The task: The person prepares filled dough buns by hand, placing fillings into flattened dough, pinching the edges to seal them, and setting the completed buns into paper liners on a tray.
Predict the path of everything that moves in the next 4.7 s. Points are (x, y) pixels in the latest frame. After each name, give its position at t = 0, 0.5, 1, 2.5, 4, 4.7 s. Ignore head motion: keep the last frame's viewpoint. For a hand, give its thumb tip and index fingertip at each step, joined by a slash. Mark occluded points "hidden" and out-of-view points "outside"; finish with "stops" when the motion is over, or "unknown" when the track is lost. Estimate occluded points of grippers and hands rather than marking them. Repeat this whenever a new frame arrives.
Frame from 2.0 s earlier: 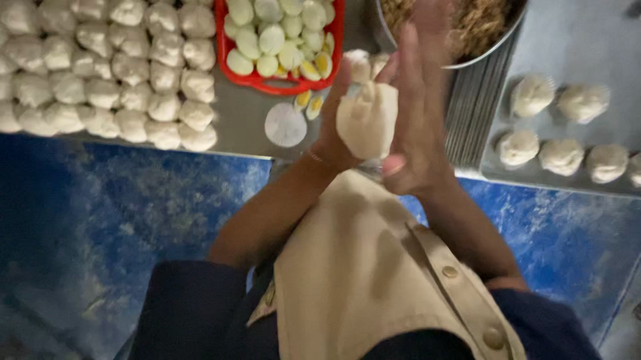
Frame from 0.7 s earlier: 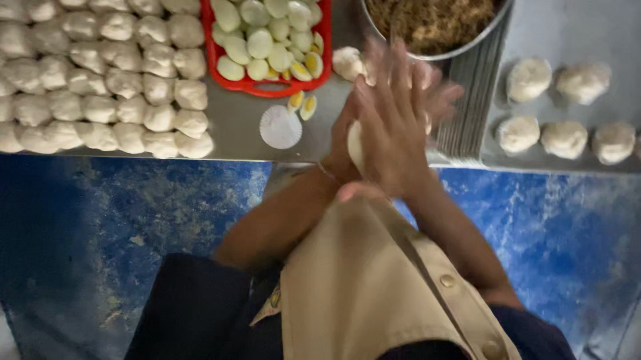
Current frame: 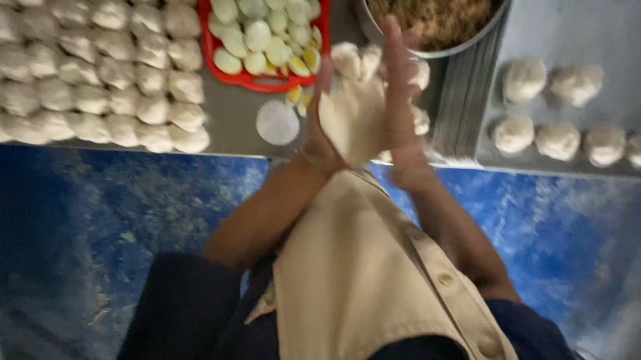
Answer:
white dough bun: (355, 122) (351, 148) (345, 136) (347, 129) (319, 137) (329, 114)
left hand: (323, 54)/(394, 54) (340, 76)/(379, 66) (304, 94)/(386, 48) (311, 81)/(361, 42) (324, 147)/(316, 106) (327, 117)/(323, 97)
right hand: (388, 134)/(452, 28) (422, 161)/(470, 40) (400, 131)/(378, 120) (363, 129)/(361, 96) (394, 77)/(406, 72) (432, 47)/(431, 47)

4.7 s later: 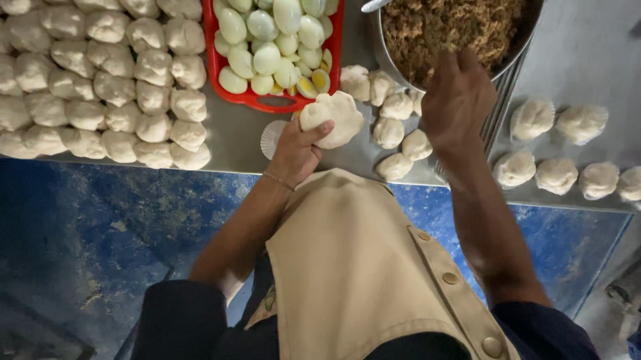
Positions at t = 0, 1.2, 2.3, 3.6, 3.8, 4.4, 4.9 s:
white dough bun: (333, 120) (387, 82) (393, 71) (359, 77) (360, 77) (367, 74) (374, 73)
metal spoon: hidden (439, 87) (435, 99) (457, 58) (461, 58) (433, 72) (427, 74)
left hand: (330, 124)/(327, 103) (369, 71)/(386, 49) (372, 61)/(383, 30) (364, 80)/(354, 43) (365, 80)/(354, 43) (373, 78)/(363, 39) (384, 63)/(373, 39)
right hand: (441, 63)/(440, 63) (462, 110)/(463, 107) (459, 132)/(458, 122) (477, 69)/(475, 62) (481, 66)/(476, 62) (459, 88)/(462, 82) (447, 99)/(452, 92)

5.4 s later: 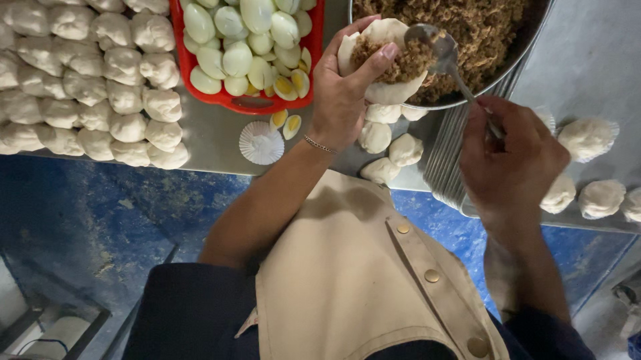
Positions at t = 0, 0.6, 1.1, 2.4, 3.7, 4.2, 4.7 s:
white dough bun: (385, 62) (388, 66) (389, 58) (385, 50) (366, 129) (307, 135) (209, 119)
metal spoon: (458, 78) (456, 73) (482, 74) (466, 82) (497, 24) stops
left hand: (388, 53)/(379, 21) (393, 58)/(385, 25) (397, 52)/(386, 18) (398, 46)/(382, 15) (385, 134)/(369, 90) (307, 134)/(320, 109) (212, 118)/(214, 94)
right hand: (475, 105)/(484, 101) (479, 105)/(483, 97) (514, 109)/(515, 107) (502, 118)/(509, 115) (377, 119)/(357, 99) (311, 122)/(294, 106) (349, 90)/(351, 94)

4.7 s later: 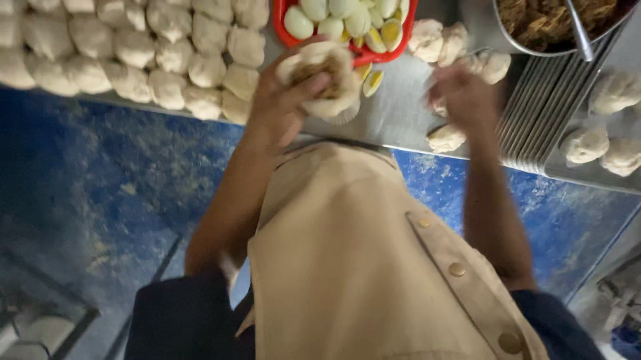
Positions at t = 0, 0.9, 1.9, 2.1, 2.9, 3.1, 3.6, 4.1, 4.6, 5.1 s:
white dough bun: (319, 78) (317, 88) (452, 73) (487, 74) (510, 111) (515, 111) (511, 117) (503, 107) (495, 110) (489, 93)
boiled egg wedge: (373, 83) (373, 86) (459, 69) (491, 71) (530, 111) (535, 111) (537, 121) (514, 114) (497, 103) hidden
left hand: (325, 78)/(329, 52) (323, 85)/(324, 54) (464, 75)/(465, 33) (494, 75)/(495, 30) (532, 119)/(556, 78) (536, 118)/(560, 79) (535, 124)/(565, 100) (508, 118)/(536, 88) (489, 119)/(509, 79) (483, 104)/(504, 74)
right hand: (438, 70)/(434, 76) (373, 88)/(389, 80) (493, 89)/(510, 72) (507, 111)/(534, 65) (529, 129)/(550, 95) (536, 124)/(561, 102) (533, 129)/(561, 99) (521, 127)/(538, 95) (513, 137)/(542, 100) (504, 121)/(539, 79)

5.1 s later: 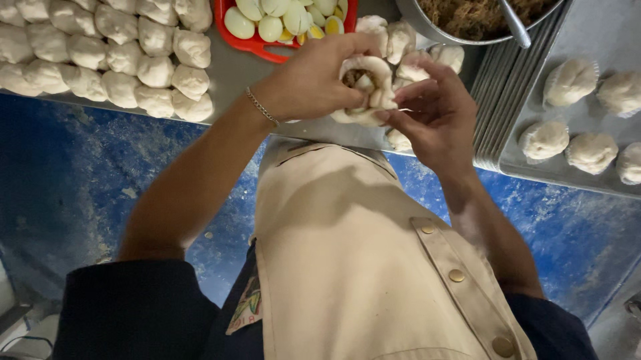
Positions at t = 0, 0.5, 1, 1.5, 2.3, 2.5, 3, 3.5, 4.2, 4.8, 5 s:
white dough bun: (366, 90) (365, 89) (365, 88) (366, 82) (373, 81) stops
left hand: (363, 101)/(376, 71) (367, 92)/(376, 61) (369, 94)/(374, 58) (370, 83)/(372, 53) (374, 84)/(394, 53) (377, 83)/(378, 52) (372, 84)/(369, 47) (356, 70)/(367, 40) (340, 45)/(374, 49) (352, 51)/(378, 40) (356, 42)/(385, 48)
right hand: (388, 115)/(406, 73) (382, 109)/(402, 72) (381, 108)/(397, 86) (385, 100)/(394, 83) (394, 100)/(400, 77) (397, 103)/(412, 70) (387, 110)/(395, 91) (392, 100)/(398, 84) (386, 108)/(402, 70) (389, 108)/(398, 91) (387, 111)/(408, 65)

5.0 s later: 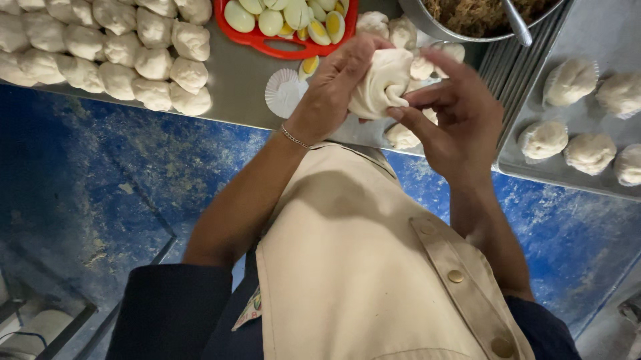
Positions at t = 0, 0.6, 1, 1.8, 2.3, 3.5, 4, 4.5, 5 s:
white dough bun: (381, 83) (380, 84) (381, 83) (365, 116) (366, 119) (351, 122) (340, 86) (292, 66) (288, 67)
white paper liner: (285, 93) (285, 93) (285, 93) (285, 93) (285, 93) (285, 93) (285, 93) (285, 93) (291, 51)
left hand: (366, 44)/(394, 51) (360, 55)/(388, 58) (350, 35)/(384, 57) (385, 58)/(395, 104) (402, 71)/(392, 117) (371, 66)/(377, 116) (254, 60)/(265, 58) (257, 75)/(265, 76) (259, 39)/(301, 34)
right hand: (394, 114)/(418, 69) (398, 104)/(413, 71) (392, 112)/(417, 72) (375, 129)/(382, 109) (378, 126)/(377, 113) (367, 155)/(392, 66) (329, 106)/(343, 72) (287, 83)/(294, 53) (266, 89)/(287, 49)

